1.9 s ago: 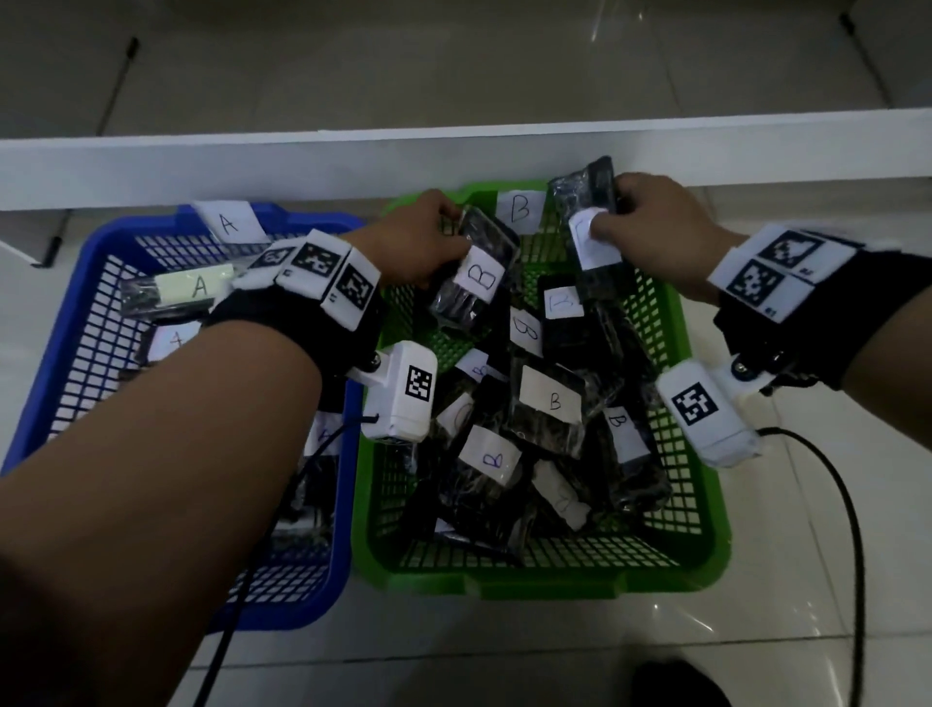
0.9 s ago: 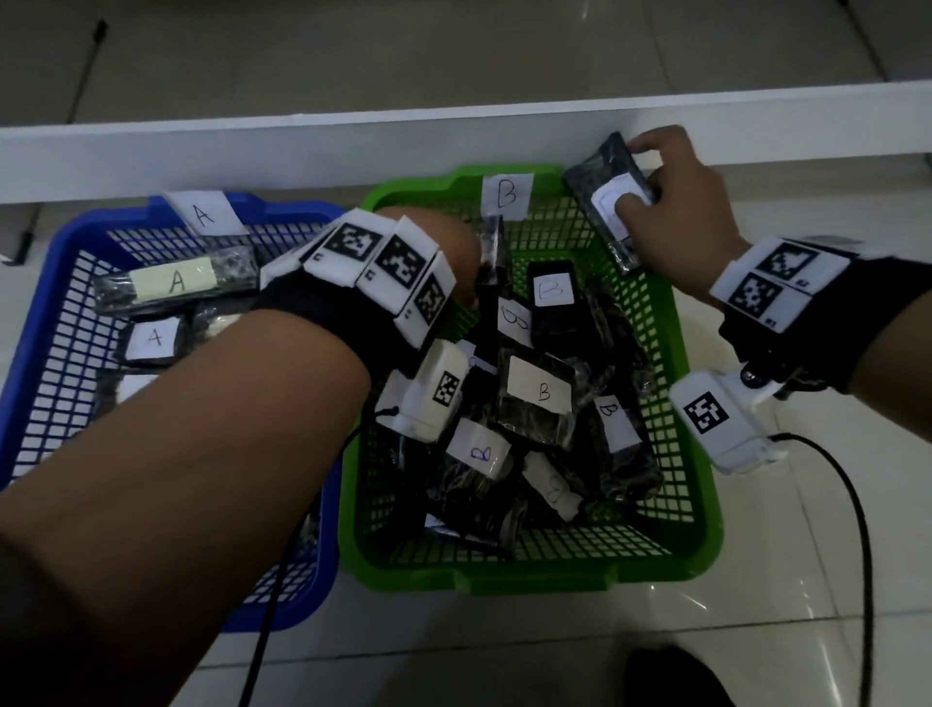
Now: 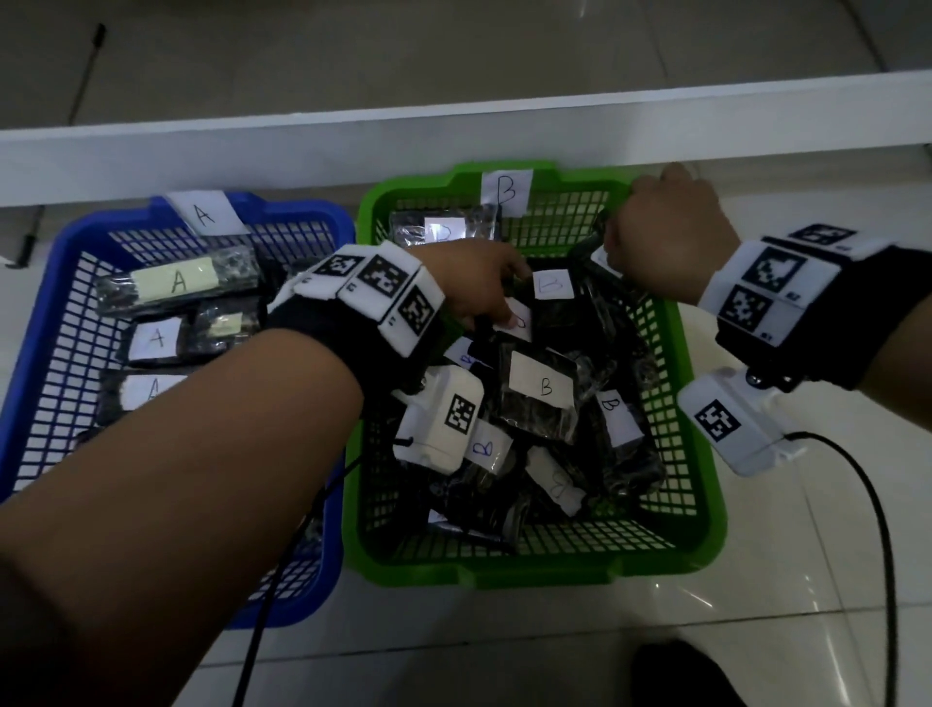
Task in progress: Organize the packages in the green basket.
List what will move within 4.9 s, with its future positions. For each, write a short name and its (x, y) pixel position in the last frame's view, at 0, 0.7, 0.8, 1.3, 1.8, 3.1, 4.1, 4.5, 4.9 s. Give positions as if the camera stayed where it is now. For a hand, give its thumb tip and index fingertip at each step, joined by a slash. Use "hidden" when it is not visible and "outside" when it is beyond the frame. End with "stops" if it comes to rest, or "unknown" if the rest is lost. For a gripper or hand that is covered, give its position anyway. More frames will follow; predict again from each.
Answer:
long black package with faint B label: (601, 259) hidden hidden hidden hidden (580, 295) stops
black package with bold B label: (514, 321) (433, 263) (442, 257) (450, 227) (459, 231) (446, 254) stops
flat black package with faint blue B label: (553, 292) (553, 292) (553, 292) (535, 294) (535, 297) hidden hidden hidden hidden
black package with small blue B label: (460, 353) (460, 353) (460, 353) (460, 353) (460, 353) (465, 309) (481, 318) (453, 319) (462, 310)
left hand: (517, 322)/(526, 274) (433, 260)/(473, 178) (439, 243)/(473, 187) (424, 222)/(392, 194) (441, 262)/(431, 198) (464, 364)/(446, 356) (464, 373)/(468, 343) (436, 285)/(444, 273) (435, 325)/(473, 262)
right hand: (616, 238)/(639, 236) (524, 229)/(559, 250) (519, 249)/(547, 263) (534, 290)/(544, 283) (508, 288)/(502, 280) (507, 347)/(503, 343) (512, 361)/(508, 336) (515, 333)/(504, 291) (507, 324)/(513, 323)

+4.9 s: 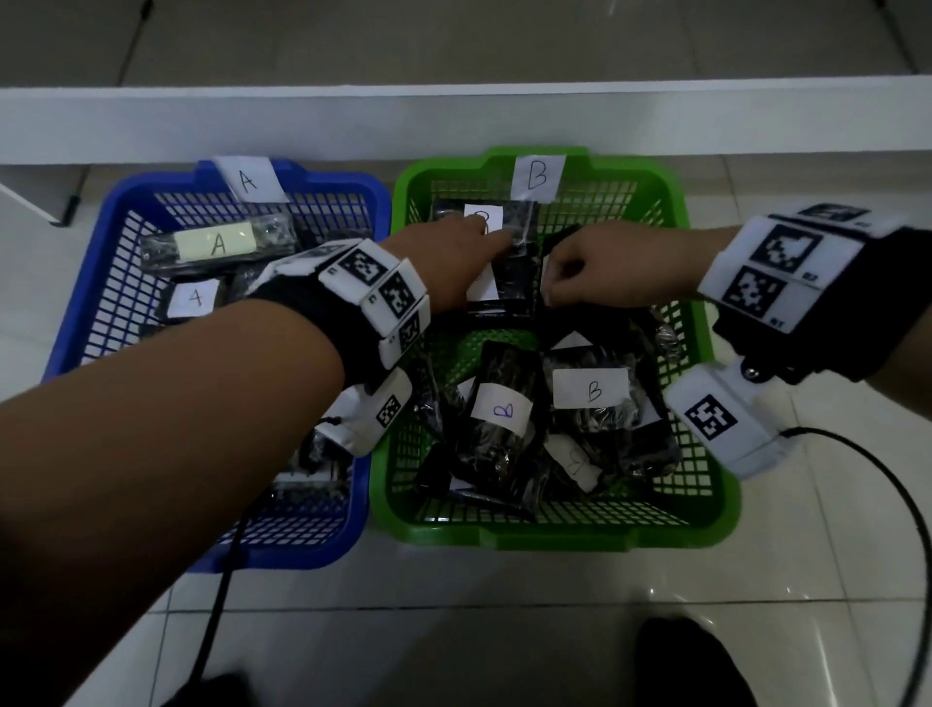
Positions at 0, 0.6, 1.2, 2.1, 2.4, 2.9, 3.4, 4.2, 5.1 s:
black package with wide B label: (590, 395) (575, 377) (586, 377) (589, 405) (589, 405) (589, 405) (589, 405) (589, 405) (596, 428)
rounded black package with blue B label: (499, 414) (482, 395) (485, 326) (488, 333) (482, 339) (487, 347) (486, 347) hidden (477, 350)
black package with bold B label: hidden hidden hidden hidden hidden (565, 375) (565, 375) (564, 375) (544, 372)
small package with red B label: hidden hidden (474, 391) (499, 410) (494, 418) (513, 425) (493, 423) stops
left hand: (464, 299)/(503, 241) (521, 391)/(492, 327) (504, 346)/(512, 286) (466, 404)/(501, 365) (428, 451)/(500, 379) (481, 427)/(508, 403) (462, 341)/(506, 307) (556, 351)/(555, 341) (526, 362)/(554, 310)
right hand: (536, 300)/(541, 300) (563, 366)/(560, 331) (585, 345)/(595, 336) (524, 359)/(505, 303) (520, 360)/(493, 308) (526, 347)/(501, 314) (585, 259)/(600, 245) (576, 353)/(564, 325) (574, 389)/(594, 352)

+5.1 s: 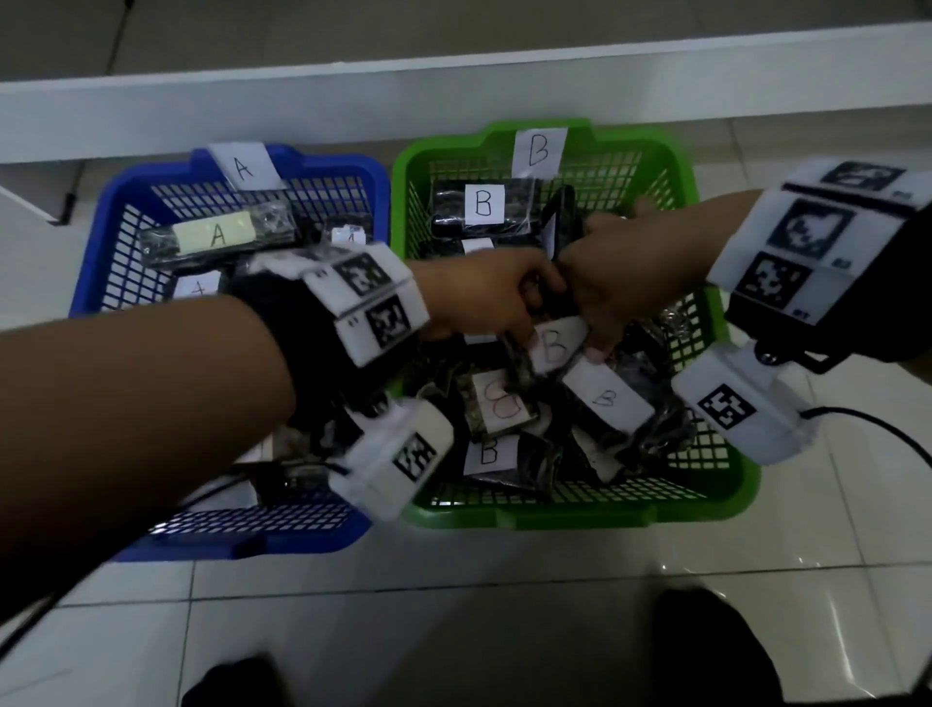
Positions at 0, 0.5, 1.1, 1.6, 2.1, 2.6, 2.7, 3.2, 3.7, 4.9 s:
black package with wide B label: (606, 398) (557, 262) (496, 294) (481, 290) (492, 281) (466, 274) (466, 274) (466, 274) hidden hidden
rounded black package with blue B label: (484, 334) (484, 334) (484, 334) (484, 334) (484, 334) (486, 326) (486, 325) (488, 318) (563, 301) (477, 269)
black package with bold B label: (550, 348) (474, 223) (476, 188) (489, 185) (470, 184) (473, 193) stops
long shiny package with blue B label: hidden hidden hidden hidden hidden (648, 313) (653, 315) (652, 316) (660, 319) (631, 378)
left hand: (532, 339)/(558, 286) (436, 202)/(456, 174) (468, 223)/(466, 177) (496, 313)/(487, 240) (493, 302)/(501, 218) (568, 354)/(593, 318) (574, 347)/(597, 314) (585, 344)/(561, 352) (550, 304)/(584, 286) (474, 316)/(472, 215)
right hand: (581, 365)/(600, 327) (541, 203)/(545, 204) (533, 283)/(523, 271) (611, 201)/(595, 204) (588, 372)/(593, 289) (639, 403)/(628, 345) (633, 400)/(636, 350) (632, 399)/(634, 356) (676, 355)/(672, 340) (529, 268)/(565, 255)

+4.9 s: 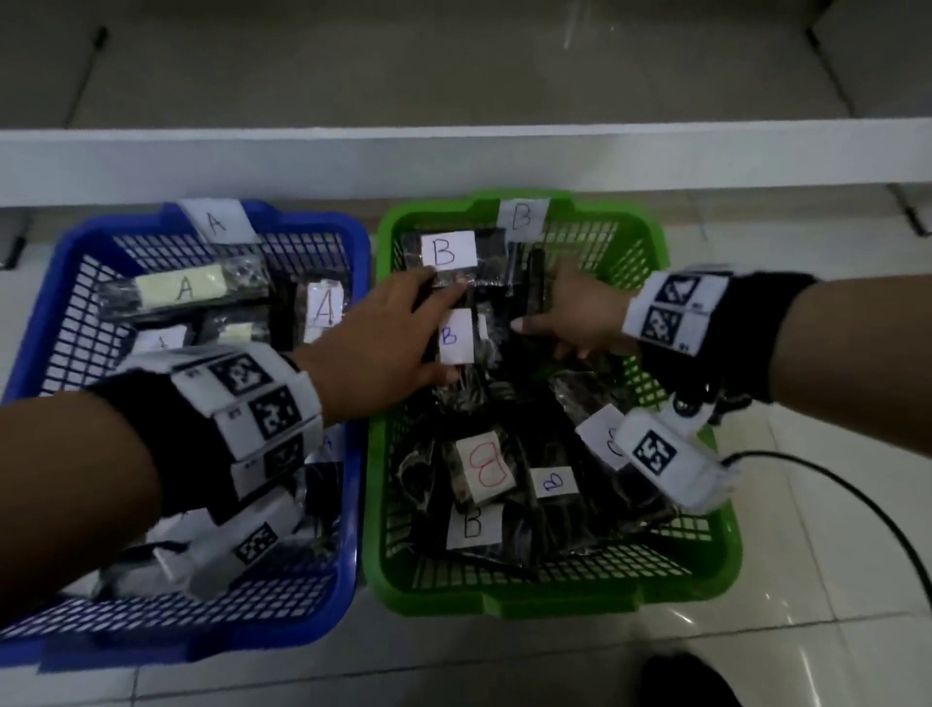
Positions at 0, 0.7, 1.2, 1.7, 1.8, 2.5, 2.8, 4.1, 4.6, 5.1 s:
flat black package with faint blue B label: (534, 287) (545, 309) (550, 312) (547, 313) (547, 312) (544, 320) stops
rounded black package with blue B label: (463, 337) (476, 335) (483, 335) (483, 336) (482, 337) (479, 336) (479, 337) (485, 352) (490, 370) (488, 368)
small package with red B label: (484, 466) (484, 466) (484, 466) (484, 466) (484, 466) (484, 466) (484, 466) (487, 469) (485, 447) (482, 426)
flat black package labelled B: (482, 528) (482, 528) (482, 528) (482, 528) (482, 528) (482, 528) (482, 528) (479, 527) (566, 403) (569, 260)
long shiny package with blue B label: (603, 433) (603, 433) (603, 433) (603, 433) (603, 433) (610, 373) (612, 403) (655, 425) stops
left hand: (458, 378)/(456, 277) (463, 369)/(460, 286) (462, 370)/(462, 287) (462, 372)/(462, 290) (462, 371)/(462, 290) (461, 371)/(460, 287) (462, 373)/(459, 292) (475, 399)/(455, 315) (452, 383)/(449, 339) (449, 378)/(446, 344)
right hand: (511, 328)/(545, 314) (555, 332)/(566, 310) (560, 352)/(563, 308) (545, 353)/(556, 294) (541, 341)/(551, 289) (576, 346)/(565, 307) (591, 378)/(551, 333) (491, 548)/(488, 470) (581, 366)/(564, 363) (616, 255)/(613, 245)

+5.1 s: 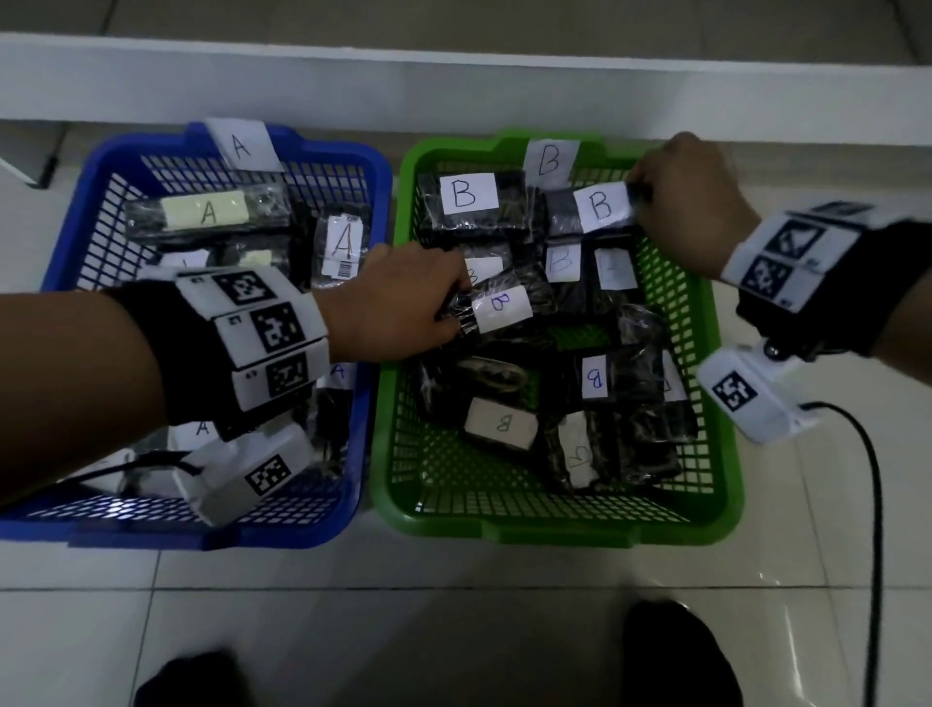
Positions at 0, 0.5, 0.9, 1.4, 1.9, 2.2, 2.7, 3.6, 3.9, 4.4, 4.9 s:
black package with wide B label: (485, 267) (485, 267) (485, 267) (474, 282) (475, 287) (475, 287) (470, 283) (460, 274) (476, 285) stops
rounded black package with blue B label: (501, 308) (508, 312) (575, 233) (610, 235) (635, 179) (738, 143) (706, 182) (607, 194) (622, 234) stops
black package with bold B label: (473, 197) (473, 197) (473, 197) (473, 197) (479, 200) (598, 241) (608, 275) (587, 275) stops
small package with red B label: (492, 373) (492, 373) (492, 373) (492, 373) (492, 373) (492, 373) (492, 373) (492, 373) (492, 373) (485, 371) (485, 449)
flat black package labelled B: (594, 208) (578, 216) stops
small shiny package labelled B: (433, 386) (433, 386) (433, 386) (433, 386) (433, 386) hidden hidden hidden hidden (427, 375) (434, 363)
left hand: (461, 317)/(461, 283) (472, 315)/(482, 279) (510, 251)/(501, 208) (446, 293)/(449, 268) (456, 247)/(450, 162) (564, 278)/(568, 204) (575, 322)/(571, 251) (459, 377)/(481, 313) (454, 375)/(449, 348) (423, 414)/(451, 350) (466, 328)/(445, 325)
right hand: (644, 204)/(642, 193) (592, 213)/(605, 216) (571, 203)/(578, 181) (591, 199)/(597, 167) (640, 137)/(651, 113) (771, 79)/(786, 64) (732, 126)/(744, 101) (549, 266)/(555, 247) (504, 368)/(510, 320) (510, 394)/(511, 332) (514, 412)/(506, 355)

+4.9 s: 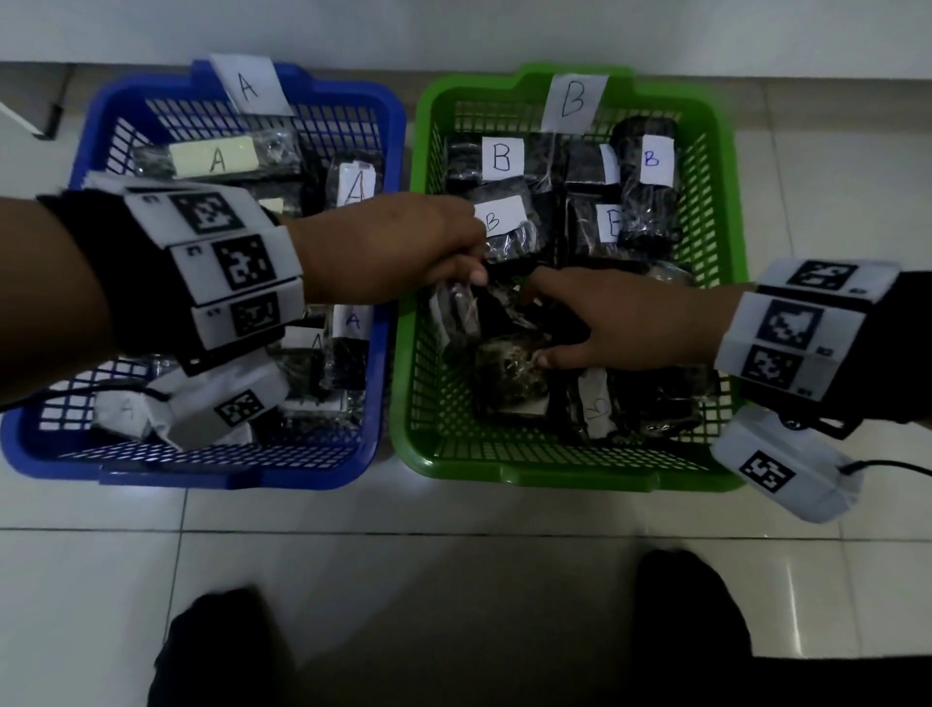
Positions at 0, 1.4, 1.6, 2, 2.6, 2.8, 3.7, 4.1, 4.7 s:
small package with torn B label: (596, 402) (596, 402) (596, 402) (596, 402) (593, 400) (583, 391) (507, 339) (507, 351) (521, 352)
black package with narrow blue B label: hidden (508, 329) (502, 304) (503, 292) stops
small shiny package labelled B: (454, 312) (456, 238) (451, 233) (451, 232) (478, 314) (483, 310) (464, 248) (467, 242) (470, 154)
left hand: (487, 275)/(465, 274) (452, 187)/(443, 212) (445, 188)/(435, 205) (441, 215)/(488, 206) (468, 308)/(509, 282) (478, 303)/(514, 275) (456, 246)/(471, 219) (448, 246)/(456, 211) (455, 182)/(484, 74)
right hand: (535, 364)/(526, 308) (544, 361)/(528, 306) (546, 325)/(520, 275) (536, 316)/(544, 265) (585, 396)/(557, 361) (576, 374)/(577, 363) (524, 318)/(543, 292) (523, 355)/(525, 321) (528, 354)/(526, 315)

